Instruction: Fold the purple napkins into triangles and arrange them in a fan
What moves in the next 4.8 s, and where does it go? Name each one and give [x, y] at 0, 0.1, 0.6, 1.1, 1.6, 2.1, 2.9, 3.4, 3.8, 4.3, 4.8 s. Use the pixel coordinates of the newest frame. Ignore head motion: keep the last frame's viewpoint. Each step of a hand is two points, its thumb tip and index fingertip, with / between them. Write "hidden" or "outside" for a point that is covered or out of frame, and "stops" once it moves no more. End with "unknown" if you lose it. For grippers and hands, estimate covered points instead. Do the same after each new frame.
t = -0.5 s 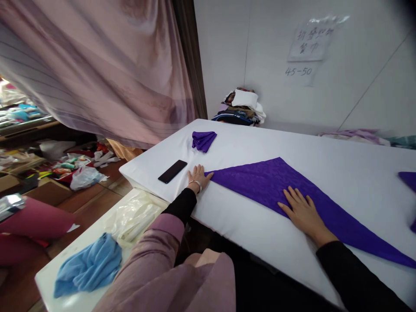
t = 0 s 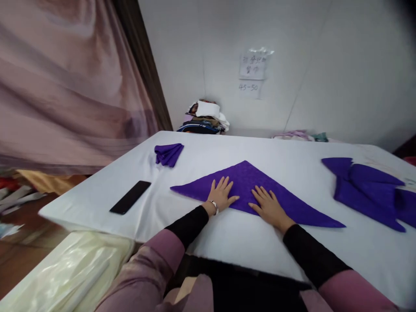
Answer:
left hand: [237, 196]/[231, 182] [240, 198]/[235, 184] [238, 196]/[234, 183] [235, 195]/[234, 183] [230, 195]/[234, 191] [232, 195]/[233, 187] [229, 194]/[234, 190] [231, 195]/[234, 189] [229, 196]/[233, 190] [232, 196]/[234, 188] [233, 195]/[234, 186]
right hand: [249, 204]/[251, 190] [249, 204]/[251, 190] [272, 205]/[273, 191] [320, 210]/[321, 200] [250, 207]/[250, 189] [299, 211]/[298, 197] [246, 202]/[247, 184] [281, 207]/[282, 192] [317, 209]/[319, 199] [270, 200]/[272, 184] [280, 203]/[280, 190]

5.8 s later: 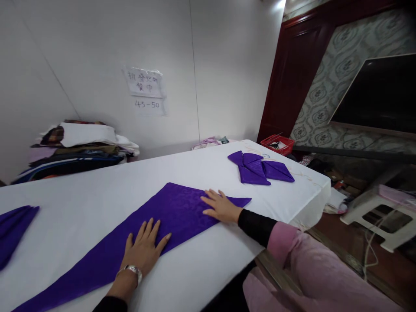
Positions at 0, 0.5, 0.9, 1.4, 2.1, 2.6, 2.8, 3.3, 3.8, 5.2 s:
purple triangular napkin: [170, 212] [170, 212] [170, 212] [170, 212] [170, 212] [170, 212] [170, 212] [170, 212] [170, 212] [168, 221]
left hand: [164, 237]/[161, 223] [163, 238]/[160, 223] [165, 236]/[161, 223] [167, 236]/[160, 221] [172, 236]/[163, 222] [174, 238]/[164, 223] [173, 238]/[164, 224] [141, 257]/[123, 248] [99, 287]/[62, 295] [35, 292]/[19, 303]
right hand: [205, 213]/[202, 198] [219, 208]/[217, 197] [237, 197]/[236, 189] [194, 226]/[191, 207] [233, 203]/[229, 195] [187, 249]/[178, 234] [189, 248]/[179, 234] [190, 245]/[182, 230] [194, 241]/[188, 224] [187, 243]/[183, 226]

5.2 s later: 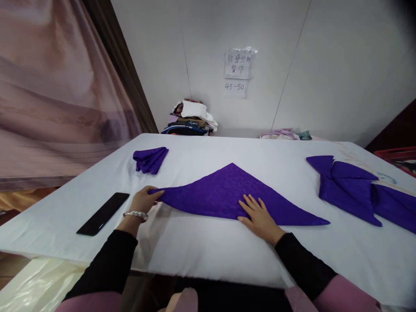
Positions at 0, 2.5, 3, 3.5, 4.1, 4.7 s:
purple triangular napkin: [232, 192] [255, 202] stops
left hand: [165, 190]/[160, 191] [230, 166]/[237, 163] [227, 168]/[229, 169] [225, 174]/[224, 173] [224, 172]/[222, 170] [222, 172]/[221, 169]
right hand: [240, 218]/[238, 202] [294, 211]/[292, 214] [302, 207]/[301, 209] [308, 200]/[310, 206] [314, 203]/[313, 209] [317, 206]/[315, 209]

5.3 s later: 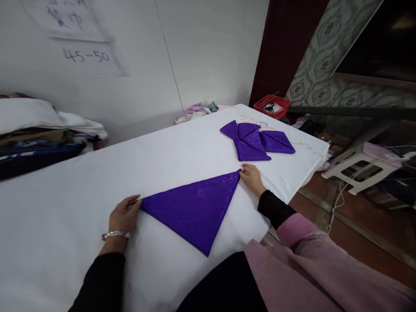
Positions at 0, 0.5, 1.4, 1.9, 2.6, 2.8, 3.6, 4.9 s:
left hand: [140, 201]/[138, 197] [140, 201]/[139, 197] [219, 237]/[213, 214] [220, 237]/[213, 214] unknown
right hand: [242, 172]/[241, 175] [242, 173]/[240, 173] [243, 173]/[239, 172] [218, 211]/[208, 205] [235, 192]/[233, 180] [237, 188]/[235, 177] [208, 188]/[206, 186] [208, 181]/[208, 182]

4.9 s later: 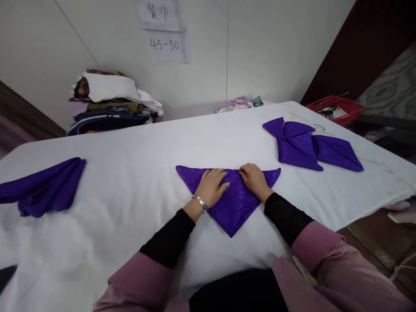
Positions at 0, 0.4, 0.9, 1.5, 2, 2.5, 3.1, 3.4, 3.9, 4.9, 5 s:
left hand: [227, 183]/[226, 173] [231, 194]/[232, 179] [234, 193]/[233, 178] [237, 240]/[237, 212] [232, 229]/[236, 218] [233, 230]/[237, 220] [231, 229]/[237, 219] [238, 237]/[236, 219] [232, 226]/[233, 226] [230, 234]/[235, 225] [228, 231]/[234, 225]
right hand: [240, 171]/[239, 172] [229, 201]/[223, 186] [242, 231]/[236, 203] [245, 231]/[239, 204] [245, 229]/[239, 205] [240, 248]/[233, 213] [269, 183]/[267, 177] [274, 170]/[277, 178] [276, 175]/[280, 179] [279, 183]/[266, 175] [281, 183]/[266, 175]

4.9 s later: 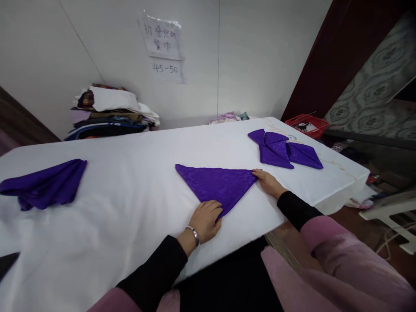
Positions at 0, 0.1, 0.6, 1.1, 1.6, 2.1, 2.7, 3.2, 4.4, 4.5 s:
purple triangular napkin: [220, 185] [219, 184] [204, 190] [199, 197] [195, 198] [197, 197] [199, 199] [190, 183] [188, 178] [188, 179]
left hand: [220, 218]/[225, 211] [219, 215]/[224, 211] [179, 216]/[185, 212] [189, 222]/[192, 210] [242, 209]/[240, 206] [245, 209]/[243, 209] [182, 175]/[176, 174] [171, 160]/[168, 160] [228, 190]/[227, 192] [227, 190]/[227, 193]
right hand: [261, 179]/[250, 173] [262, 179]/[250, 173] [253, 195]/[246, 192] [252, 215]/[242, 211] [259, 210]/[253, 204] [257, 213]/[250, 205] [254, 213]/[244, 213] [233, 191]/[227, 193] [238, 190]/[234, 183] [238, 190]/[233, 184]

